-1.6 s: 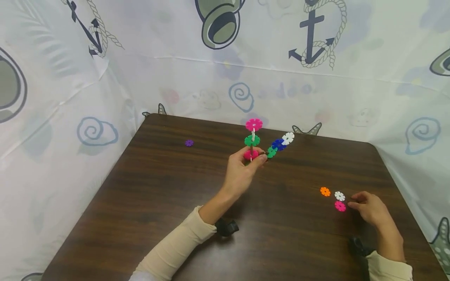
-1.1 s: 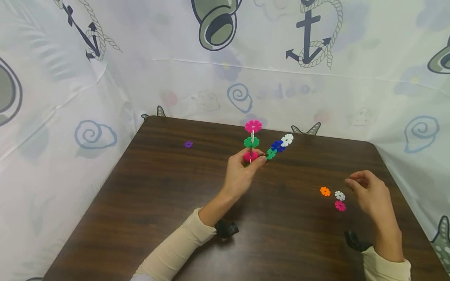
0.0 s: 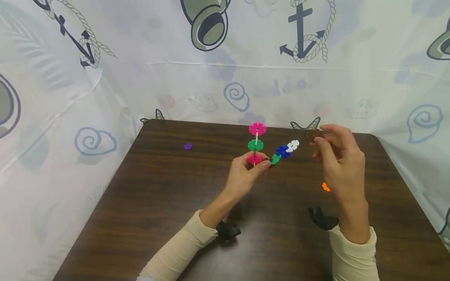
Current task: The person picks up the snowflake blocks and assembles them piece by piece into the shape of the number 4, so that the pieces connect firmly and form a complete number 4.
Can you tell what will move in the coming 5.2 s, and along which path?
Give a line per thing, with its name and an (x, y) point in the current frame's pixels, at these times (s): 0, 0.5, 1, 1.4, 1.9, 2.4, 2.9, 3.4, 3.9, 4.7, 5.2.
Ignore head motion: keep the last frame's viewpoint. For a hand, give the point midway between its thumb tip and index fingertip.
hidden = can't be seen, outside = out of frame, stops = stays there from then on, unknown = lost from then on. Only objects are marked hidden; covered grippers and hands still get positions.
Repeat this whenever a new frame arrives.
multicolored snowflake block assembly: (269, 153) (271, 154) (269, 154) (269, 154) (268, 154) (262, 156) (260, 157) (260, 158) (257, 159) (228, 147) (218, 144)
brown snowflake block: (316, 135) (307, 140) (303, 140) (302, 140) (300, 138) (291, 139) (286, 139) (283, 140) (282, 140) (254, 123) (243, 119)
left hand: (263, 161) (265, 163) (263, 161) (263, 161) (263, 160) (262, 158) (260, 158) (261, 159) (257, 158) (232, 144) (222, 140)
right hand: (312, 133) (304, 138) (300, 138) (299, 138) (298, 137) (288, 138) (284, 138) (280, 138) (293, 135) (255, 164) (228, 154)

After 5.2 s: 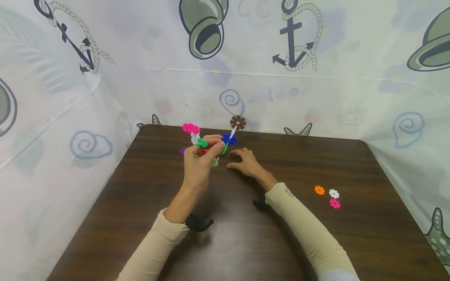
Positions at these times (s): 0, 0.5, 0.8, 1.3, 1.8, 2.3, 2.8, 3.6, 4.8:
multicolored snowflake block assembly: (214, 147) (201, 142) (194, 140) (187, 140) (184, 140) (194, 142) (211, 141) (234, 144) (245, 150)
brown snowflake block: (238, 123) (224, 119) (216, 116) (209, 116) (206, 115) (216, 118) (234, 117) (263, 119) (270, 127)
purple snowflake block: (183, 151) hidden hidden hidden (194, 156) (216, 164) (238, 178) (275, 143) (274, 143)
left hand: (217, 143) (204, 138) (197, 136) (191, 136) (188, 135) (198, 137) (214, 136) (236, 139) (247, 145)
right hand: (223, 159) (198, 153) (189, 151) (179, 149) (187, 156) (207, 164) (228, 177) (265, 145) (266, 145)

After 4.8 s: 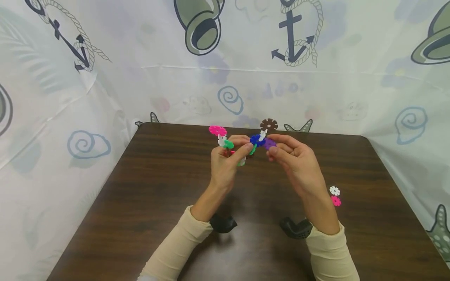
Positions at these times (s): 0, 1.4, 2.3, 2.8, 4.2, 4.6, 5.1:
white snowflake block: (335, 190) (335, 190) (335, 190) (335, 190) (328, 177) (313, 158) (300, 142)
right hand: (264, 143) (262, 142) (350, 170) (346, 189) (320, 176) (307, 157) (296, 141)

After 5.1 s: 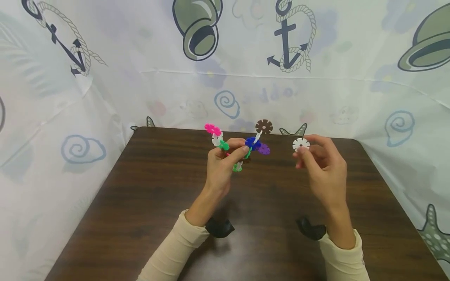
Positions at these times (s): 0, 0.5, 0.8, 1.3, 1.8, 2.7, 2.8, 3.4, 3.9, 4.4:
multicolored snowflake block assembly: (237, 151) (237, 150) (237, 150) (239, 152) (242, 152) (243, 152) (244, 152) (247, 153) stops
brown snowflake block: (264, 127) (264, 126) (264, 126) (263, 128) (266, 128) (273, 128) (277, 130) (275, 141) (275, 138) (279, 132)
purple snowflake block: (264, 149) (264, 148) (264, 148) (264, 150) (267, 150) (269, 150) (270, 152) (271, 156) (271, 154) (273, 151)
white snowflake block: (301, 145) (280, 151) (278, 152) (276, 152) (276, 154) (278, 156) (278, 157) (280, 160) (281, 158) (283, 156)
left hand: (241, 146) (241, 146) (241, 146) (243, 148) (245, 148) (246, 146) (246, 146) (249, 148) (250, 150) (254, 152)
right hand: (294, 144) (275, 150) (274, 151) (271, 153) (272, 147) (235, 172) (236, 172) (242, 170) stops

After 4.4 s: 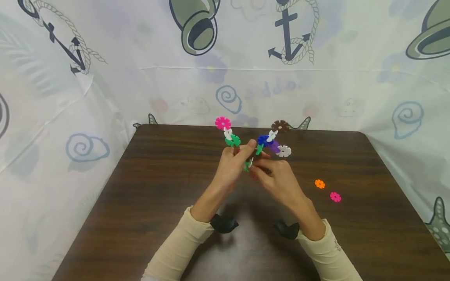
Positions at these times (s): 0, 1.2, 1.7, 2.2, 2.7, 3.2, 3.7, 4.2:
multicolored snowflake block assembly: (248, 148) (256, 141) (262, 128) (264, 124) (263, 124) (247, 131) (244, 129) (243, 128)
brown snowflake block: (280, 127) (288, 132) (299, 128) (304, 127) (302, 131) (284, 138) (281, 135) (279, 134)
purple snowflake block: (274, 147) (274, 150) (277, 142) (279, 140) (276, 139) (260, 145) (257, 143) (255, 142)
white snowflake block: (283, 151) (279, 156) (276, 149) (277, 146) (272, 146) (259, 151) (255, 148) (254, 146)
left hand: (254, 148) (255, 142) (261, 127) (237, 106) (250, 136) (248, 135) (244, 131) (243, 129)
right hand: (243, 167) (271, 160) (267, 153) (267, 150) (262, 150) (250, 154) (317, 158) (336, 187)

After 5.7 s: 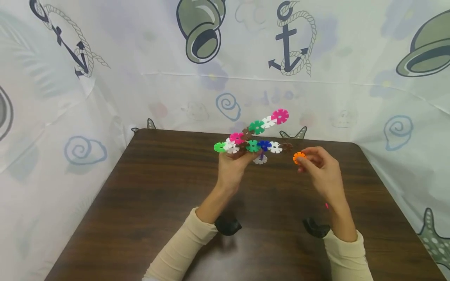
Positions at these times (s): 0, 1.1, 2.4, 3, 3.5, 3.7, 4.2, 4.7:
orange snowflake block: (299, 158) (281, 136) (260, 134) (263, 138) (263, 136) (262, 136) (262, 136) (265, 139)
pink snowflake block: (328, 206) (328, 206) (328, 206) (328, 206) (328, 206) (328, 206) (325, 204) (303, 175)
right hand: (293, 156) (278, 135) (258, 138) (302, 163) (343, 193) (339, 203) (317, 202) (296, 173)

